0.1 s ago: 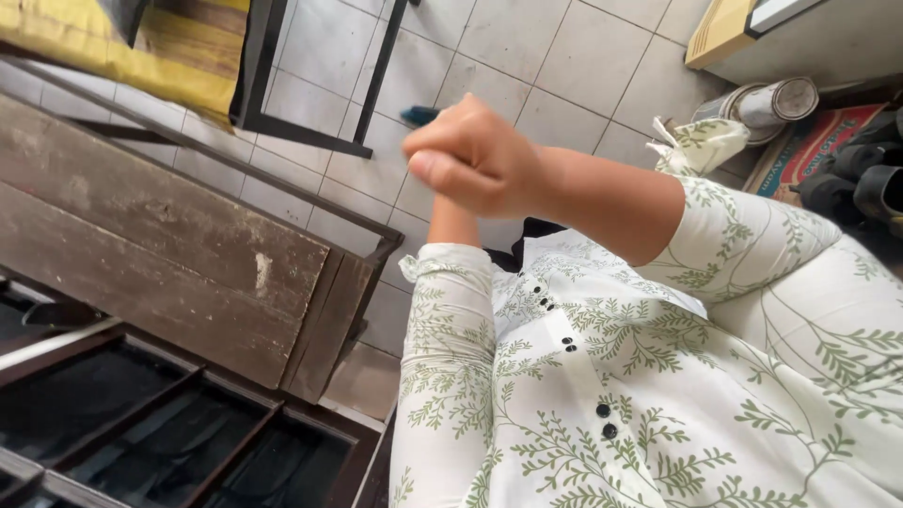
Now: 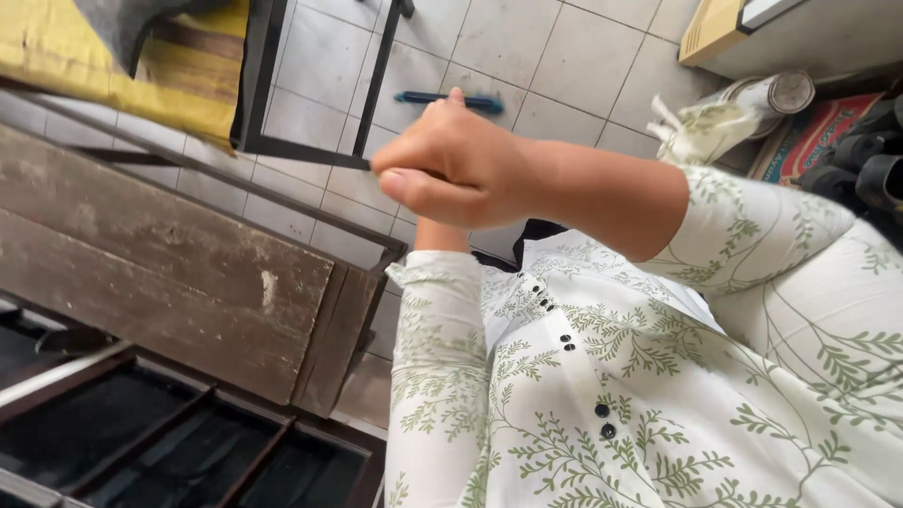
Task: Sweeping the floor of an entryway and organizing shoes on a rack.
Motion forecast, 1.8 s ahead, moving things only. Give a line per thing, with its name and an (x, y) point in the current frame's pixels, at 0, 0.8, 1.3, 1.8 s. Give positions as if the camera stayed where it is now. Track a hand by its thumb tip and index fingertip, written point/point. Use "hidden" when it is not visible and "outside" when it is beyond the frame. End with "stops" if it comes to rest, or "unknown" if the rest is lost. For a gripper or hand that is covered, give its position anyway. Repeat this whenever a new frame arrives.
blue broom with wooden handle: (440, 99) outside (408, 95) (527, 361)
left hand: (463, 125)/(440, 121) (406, 117)/(394, 117) (432, 116)/(426, 134) (569, 392)/(563, 380)
right hand: (395, 178)/(445, 181) (180, 15)/(252, 65) (311, 233)/(341, 243) outside

